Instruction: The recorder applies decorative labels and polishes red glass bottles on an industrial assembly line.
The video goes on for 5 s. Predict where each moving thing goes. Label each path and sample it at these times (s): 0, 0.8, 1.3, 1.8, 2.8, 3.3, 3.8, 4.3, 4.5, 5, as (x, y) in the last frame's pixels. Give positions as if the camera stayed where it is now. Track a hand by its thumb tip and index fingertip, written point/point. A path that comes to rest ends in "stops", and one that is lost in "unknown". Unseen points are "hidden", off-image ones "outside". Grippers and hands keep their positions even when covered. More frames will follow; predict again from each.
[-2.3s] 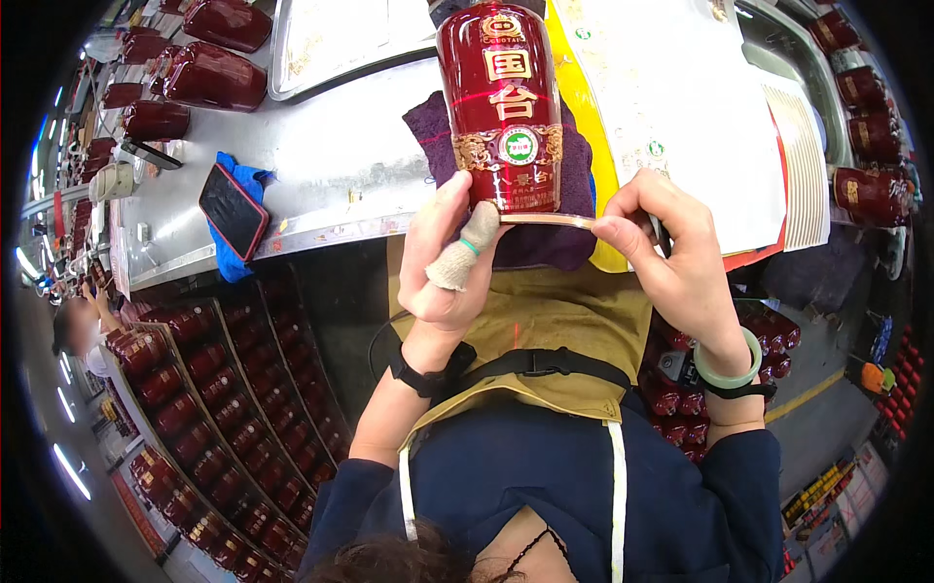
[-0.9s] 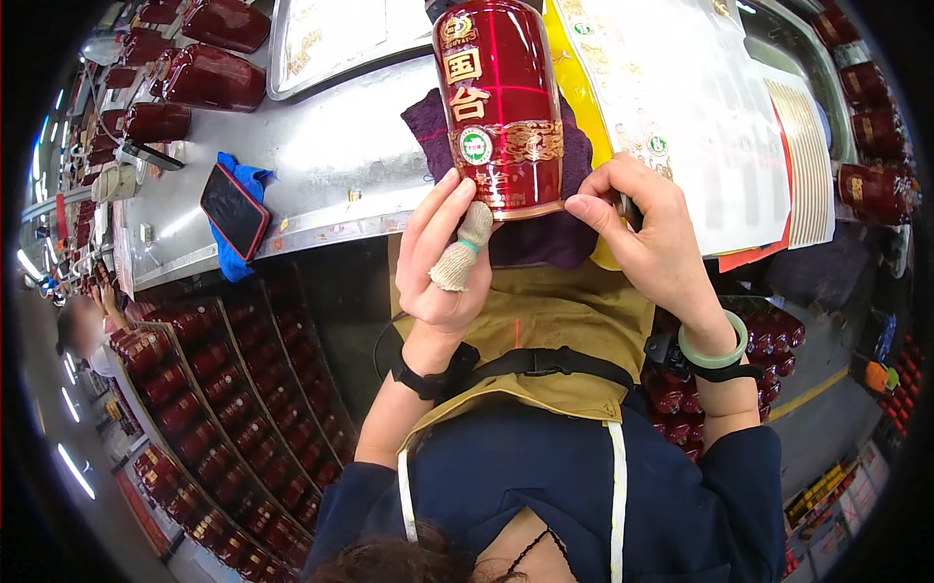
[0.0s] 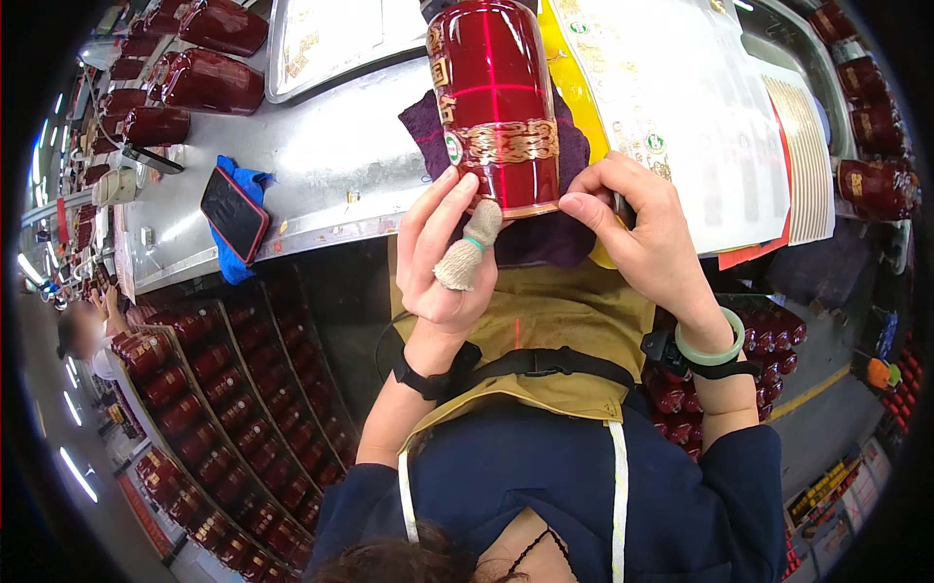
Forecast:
dark green scraper card: (623, 211) (630, 209) (636, 214) (631, 210) (620, 212) (628, 215) (619, 208) (616, 200) (601, 201) (591, 203)
left hand: (496, 204)/(475, 181) (486, 207)/(477, 190) (489, 209)/(471, 190) (517, 213)/(517, 193) (509, 209)/(512, 185) (485, 211)/(476, 191) (499, 213)/(494, 191) (486, 205)/(475, 192) (483, 208)/(467, 187) (483, 206)/(466, 188)
right hand: (564, 203)/(582, 201) (570, 201)/(591, 201) (575, 205)/(597, 206) (570, 200)/(591, 201) (559, 200)/(579, 200) (563, 206)/(585, 206) (559, 198)/(581, 198) (555, 186)/(575, 194) (538, 189)/(562, 198) (536, 200)/(558, 202)

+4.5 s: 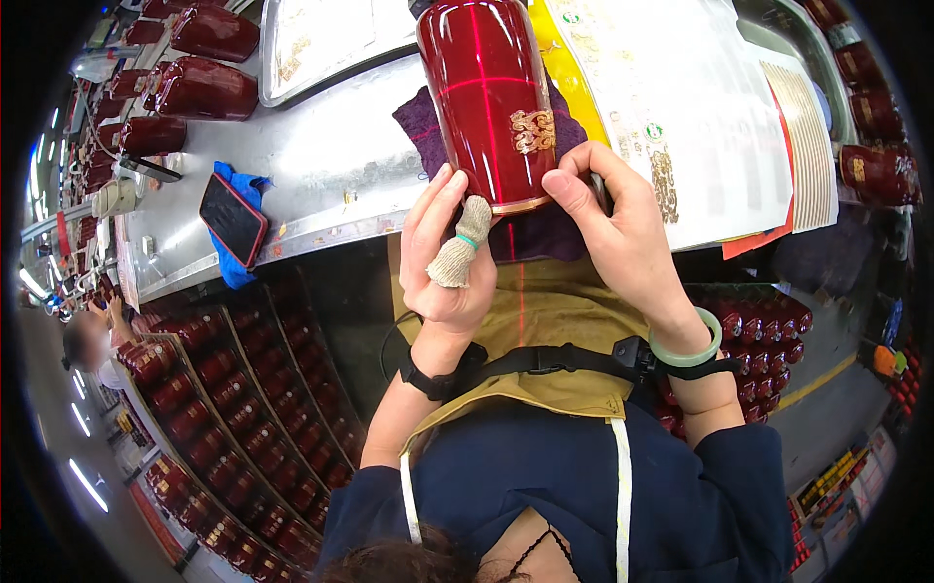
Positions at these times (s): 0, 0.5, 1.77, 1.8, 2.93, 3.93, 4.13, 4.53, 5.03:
dark green scraper card: (600, 192) (589, 195) (603, 206) (602, 203) (565, 232) (573, 221) (588, 211) (564, 235) (608, 179)
left hand: (480, 204)/(463, 184) (481, 202)/(462, 184) (556, 197)/(470, 169) (548, 204)/(480, 171) (479, 203)/(460, 155) (471, 199)/(443, 149) (461, 199)/(436, 146) (486, 211)/(449, 149) outside
right hand: (535, 183)/(560, 192) (534, 194)/(556, 195) (605, 172)/(600, 157) (607, 170)/(602, 157) (558, 189)/(561, 182) (571, 183)/(574, 176) (574, 173)/(580, 171) (568, 189)/(575, 187) (620, 147)/(611, 145)

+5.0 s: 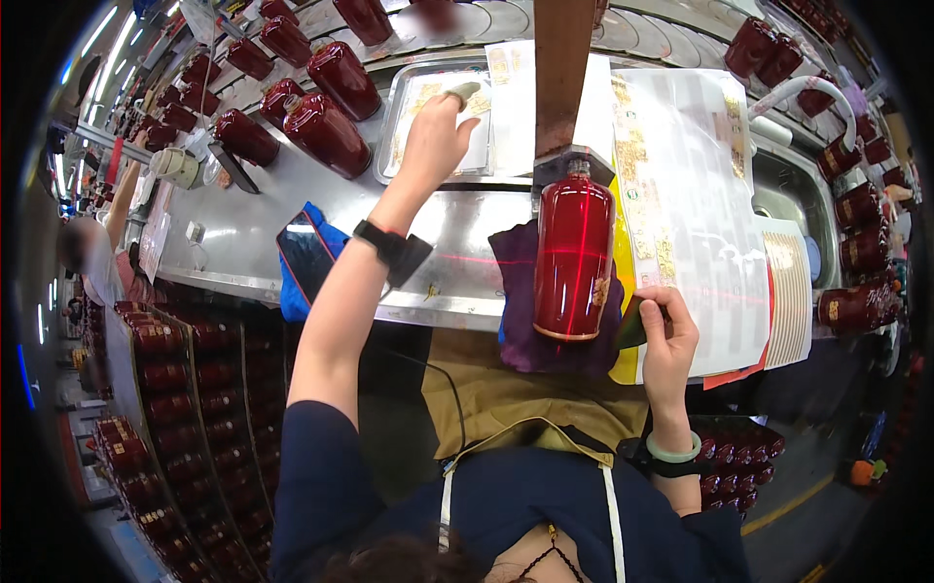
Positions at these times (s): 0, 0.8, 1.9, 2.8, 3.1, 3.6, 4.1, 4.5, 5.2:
dark green scraper card: (632, 322) (629, 321) (621, 356) (595, 361) (611, 356) (630, 255) (632, 265) (633, 256) (634, 246)
left hand: (477, 118)/(469, 93) (478, 102)/(463, 100) (482, 162)/(454, 135) (447, 136)/(455, 126) (464, 128)/(471, 110) (539, 224)/(562, 190) (579, 246)/(547, 192) (576, 235)/(545, 190) (546, 224)/(547, 197)
right hand: (645, 301)/(639, 298) (633, 301)/(627, 298) (563, 357)/(594, 315) (589, 339)/(583, 301) (580, 335)/(598, 299) (601, 243)/(613, 207) (599, 252)/(617, 206) (596, 246)/(617, 202) (603, 232)/(608, 199)

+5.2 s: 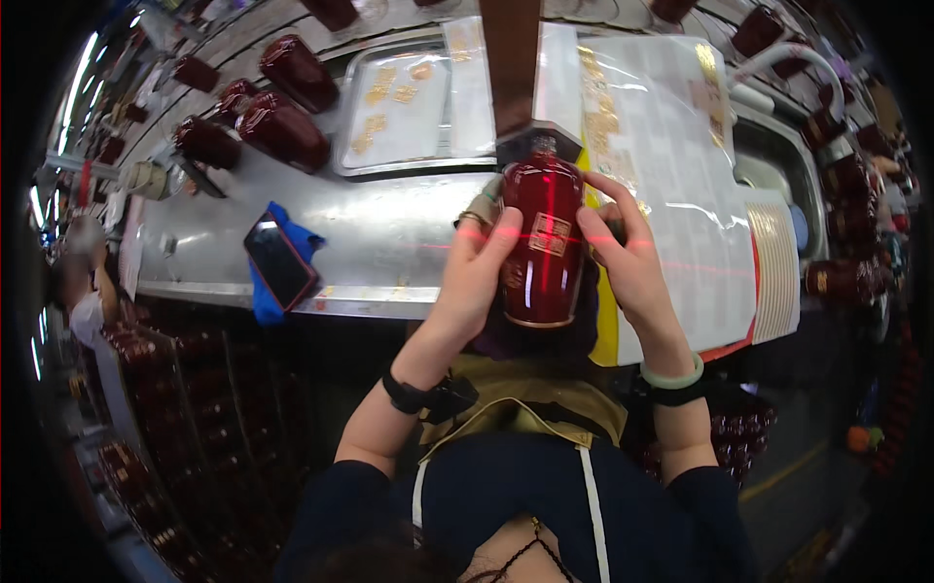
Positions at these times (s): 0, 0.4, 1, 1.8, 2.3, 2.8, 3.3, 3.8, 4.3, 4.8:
dark green scraper card: (613, 230) (616, 235) (614, 234) (616, 232) (615, 233) (614, 233) (581, 294) (583, 294) (583, 292) (591, 290)
left hand: (518, 212)/(519, 181) (546, 233)/(528, 190) (540, 224)/(520, 182) (528, 214)/(525, 183) (543, 222)/(526, 184) (525, 211)/(525, 184) (536, 224)/(520, 183) (536, 225)/(519, 187) (517, 211)/(515, 182) (525, 221)/(512, 184)
right hand: (579, 217)/(584, 181) (565, 227)/(585, 186) (568, 221)/(585, 185) (570, 220)/(588, 184) (566, 222)/(587, 184) (573, 219)/(588, 183) (589, 271)/(585, 250) (585, 272)/(583, 251) (586, 271)/(584, 251) (598, 263)/(594, 242)

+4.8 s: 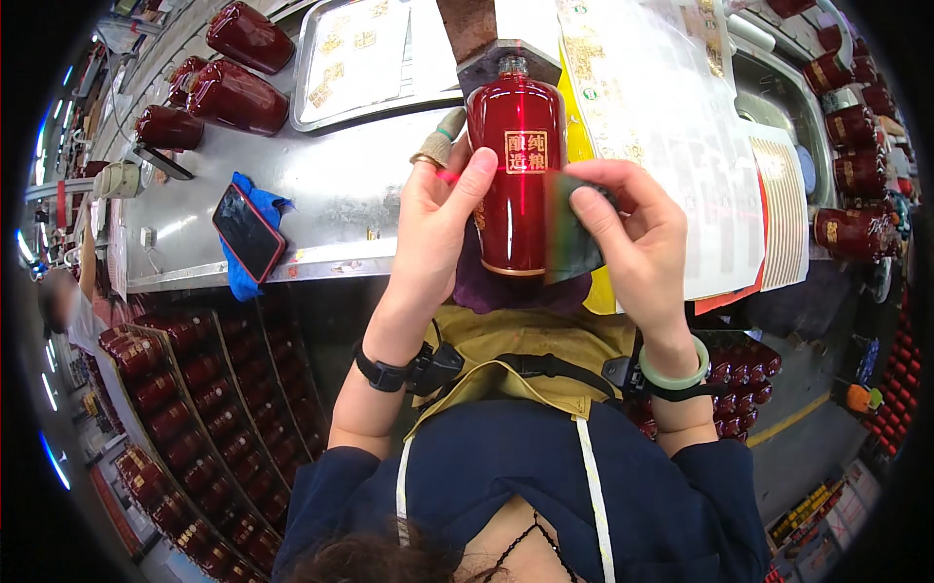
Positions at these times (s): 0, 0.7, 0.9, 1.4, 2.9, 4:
dark green scraper card: (575, 226) (564, 229) (563, 229) (598, 163) (546, 144) (488, 141)
left hand: (487, 151)/(473, 112) (503, 158)/(480, 112) (501, 159)/(481, 112) (512, 161)/(477, 107) (533, 166)/(481, 115) (420, 97)/(468, 84)
right hand: (580, 193)/(574, 170) (562, 202)/(562, 180) (563, 201)/(563, 179) (555, 147)/(557, 151) (564, 138)/(514, 98) (503, 145)/(490, 120)

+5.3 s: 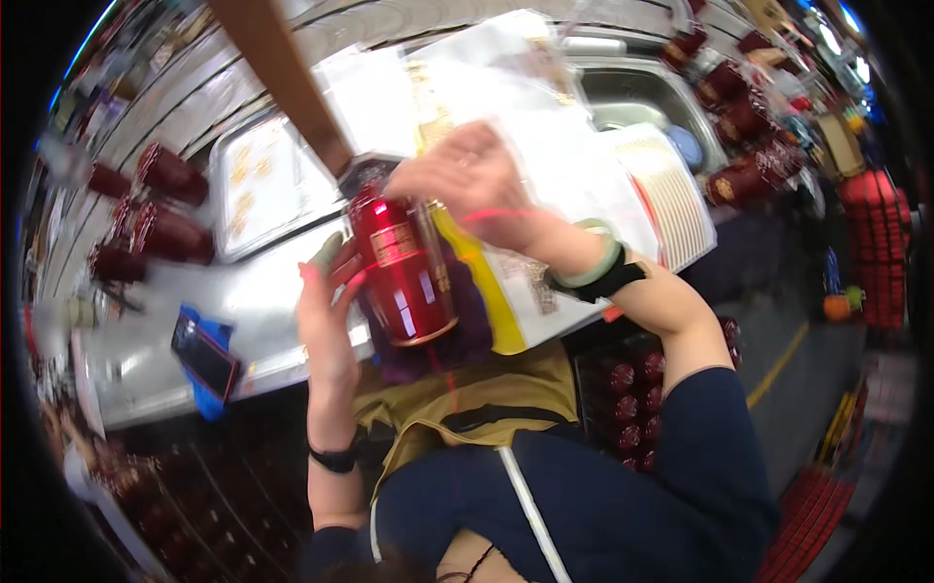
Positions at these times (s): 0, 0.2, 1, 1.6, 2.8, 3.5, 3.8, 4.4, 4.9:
red glass bottle with gold lettering: (400, 265) (390, 251) (560, 258) (701, 55) (655, 29) stops
plain red glass bottle: (172, 175) (172, 175) (172, 175) (172, 175) (172, 175) (172, 175) (172, 175) (172, 170) (168, 281)
left hand: (297, 263)/(338, 235) (297, 257)/(339, 236) (575, 328)/(533, 185) (314, 261)/(296, 229) (180, 223)/(135, 264) (181, 226)/(143, 253) (176, 193)/(116, 226) (190, 149)/(168, 183) (150, 308)/(149, 244)
right hand: (420, 198)/(403, 193) (422, 341)/(406, 341) (597, 226)/(604, 215) (697, 34)/(705, 39) (722, 35)/(730, 28) (655, 132)/(653, 103) (642, 149)/(642, 129) (593, 88)/(592, 70) outside

